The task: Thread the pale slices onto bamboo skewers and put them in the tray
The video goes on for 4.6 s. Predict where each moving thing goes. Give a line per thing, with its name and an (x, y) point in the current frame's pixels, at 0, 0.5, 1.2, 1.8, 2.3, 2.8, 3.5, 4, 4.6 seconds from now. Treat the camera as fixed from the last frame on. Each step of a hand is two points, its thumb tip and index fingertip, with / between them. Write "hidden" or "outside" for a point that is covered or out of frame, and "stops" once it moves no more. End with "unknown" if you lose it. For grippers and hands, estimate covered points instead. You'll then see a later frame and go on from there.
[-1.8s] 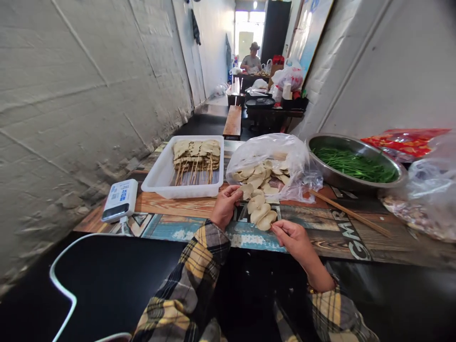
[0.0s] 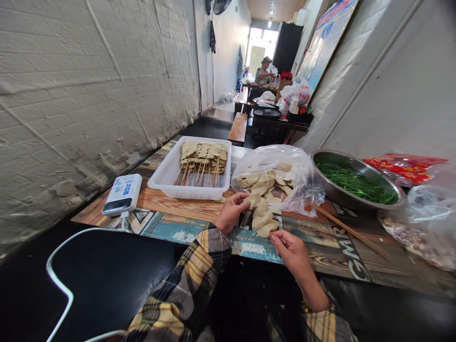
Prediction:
right hand: (272, 236)/(269, 244) (271, 238)/(268, 243) (270, 238)/(267, 242) (270, 236)/(267, 242) (270, 236)/(268, 243) (273, 233)/(271, 240) (272, 234)/(270, 241) (271, 235)/(267, 241) (267, 229)/(262, 235)

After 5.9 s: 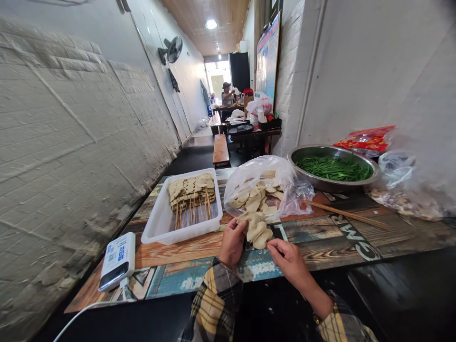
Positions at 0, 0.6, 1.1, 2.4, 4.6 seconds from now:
bamboo skewer loaded with pale slices: (259, 233) (257, 234) (257, 233) (249, 230) (179, 198)
pale oval slice: (252, 219) (253, 220) (252, 221) (242, 219) hidden
left hand: (248, 221)/(247, 219) (247, 221)/(248, 216) (248, 221)/(248, 216) (234, 216)/(236, 214) (236, 219)/(243, 220)
right hand: (268, 246)/(267, 254) (267, 248)/(265, 253) (267, 248)/(265, 254) (268, 252)/(266, 258) (197, 210)/(196, 211)

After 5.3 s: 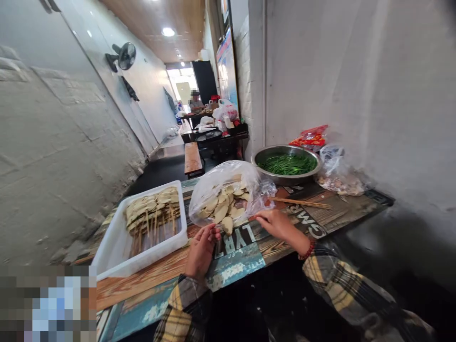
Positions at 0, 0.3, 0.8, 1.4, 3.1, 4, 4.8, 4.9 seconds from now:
pale oval slice: (227, 224) (227, 224) (227, 224) (232, 226) (221, 237) (225, 229) hidden hidden
left hand: (211, 227)/(215, 225) (214, 227)/(217, 225) (216, 229)/(216, 227) (234, 228)/(233, 226) (183, 260)/(189, 269) (222, 233)/(222, 232) unknown
right hand: (259, 218)/(257, 219) (281, 203)/(277, 202) (280, 201)/(276, 202) (256, 226)/(260, 230) (271, 211)/(265, 209) (243, 224)/(241, 222) (243, 230)/(239, 230) (243, 231)/(239, 231)

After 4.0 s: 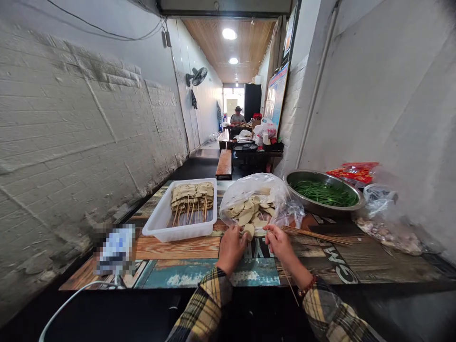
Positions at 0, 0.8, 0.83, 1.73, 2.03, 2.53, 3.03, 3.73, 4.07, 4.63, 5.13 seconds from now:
thin bamboo skewer: (282, 266) (279, 270) (280, 271) (267, 275) (266, 276) (266, 275) (265, 270) (270, 278) stops
pale oval slice: (248, 231) hidden hidden (241, 231) (241, 232) (241, 232) (243, 233) (246, 235) (244, 237) stops
right hand: (267, 232)/(264, 230) (265, 238)/(260, 237) (264, 238)/(260, 238) (255, 259)/(249, 251) (254, 258)/(248, 250) (254, 258)/(247, 249) (255, 256)/(248, 247) (256, 256)/(250, 248) (255, 260)/(249, 252) stops

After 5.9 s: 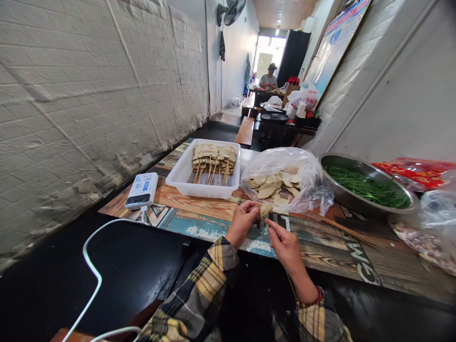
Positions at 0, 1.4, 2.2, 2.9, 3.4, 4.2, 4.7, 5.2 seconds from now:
thin bamboo skewer: (279, 250) (283, 258) (289, 260) (293, 251) (291, 250) (282, 246) (280, 251) (278, 250)
pale oval slice: (264, 209) (270, 211) (281, 210) (283, 212) (281, 212) (271, 217) (265, 220) (263, 219)
pale oval slice: hidden hidden hidden hidden (263, 188) (258, 200) stops
left hand: (262, 208)/(262, 208) (268, 207)/(269, 207) (282, 207)/(278, 209) (267, 192)/(265, 192) (261, 193)/(260, 195) (256, 200)/(251, 198) stops
right hand: (270, 229)/(264, 221) (271, 224)/(266, 227) (281, 224)/(273, 226) (289, 219)/(278, 225) (286, 220)/(275, 226) (274, 225)/(267, 230) (270, 229)/(265, 233) (268, 228)/(263, 233)

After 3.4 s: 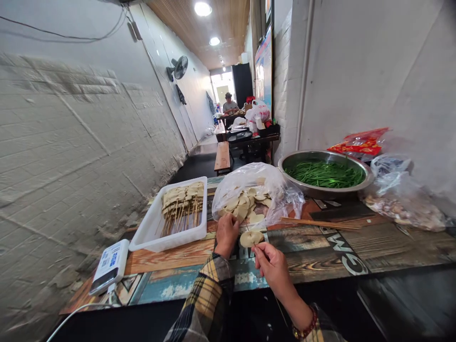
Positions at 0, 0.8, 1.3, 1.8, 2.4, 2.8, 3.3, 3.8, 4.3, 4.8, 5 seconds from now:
thin bamboo skewer: (269, 278) (262, 277) (260, 284) stops
pale oval slice: (251, 238) (244, 247) (240, 252) stops
pale oval slice: (237, 216) (229, 233) (223, 234) (225, 233) (224, 233) (223, 233) (225, 235) stops
left hand: (236, 221)/(236, 223) (225, 236)/(224, 233) (222, 236)/(222, 234) (223, 236)/(223, 234) (223, 236)/(223, 233) (222, 236)/(222, 234) (224, 236)/(225, 234) (228, 239)/(227, 235) (225, 237)/(225, 236) stops
right hand: (254, 247)/(251, 256) (247, 256)/(247, 262) (245, 261)/(245, 267) (244, 261)/(244, 267) (244, 261)/(244, 266) (244, 261)/(244, 265) (244, 261)/(243, 266) (243, 259)/(244, 264) (243, 262)/(244, 264) stops

